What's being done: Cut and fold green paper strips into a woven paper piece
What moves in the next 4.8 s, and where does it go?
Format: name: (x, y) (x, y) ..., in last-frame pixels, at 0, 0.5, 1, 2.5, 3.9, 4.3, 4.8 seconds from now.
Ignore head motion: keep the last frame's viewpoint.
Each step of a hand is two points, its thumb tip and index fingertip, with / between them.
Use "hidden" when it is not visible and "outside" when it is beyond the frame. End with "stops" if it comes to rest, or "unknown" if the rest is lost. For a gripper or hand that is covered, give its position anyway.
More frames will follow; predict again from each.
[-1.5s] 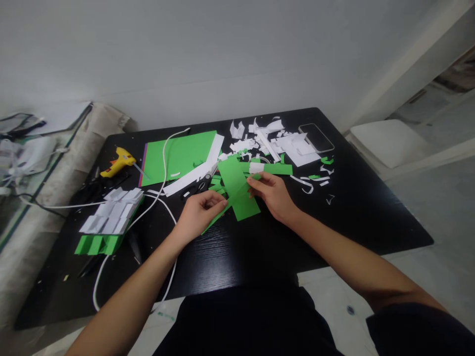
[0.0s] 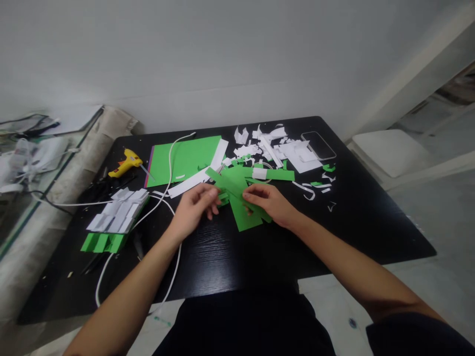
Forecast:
narrow green paper strip: (237, 195) (234, 206) (239, 219) (241, 223) (247, 236) (248, 236) (249, 242)
left hand: (220, 190)/(220, 194) (230, 200)/(227, 209) (234, 208)/(231, 217) (236, 207)/(233, 219) (241, 213)/(238, 225) (236, 207)/(232, 216) (239, 209)/(233, 219)
right hand: (241, 197)/(243, 198) (232, 213)/(236, 210) (232, 209)/(237, 209) (235, 208)/(238, 206) (235, 204)/(239, 207) (234, 209)/(239, 211) (234, 212)/(242, 215)

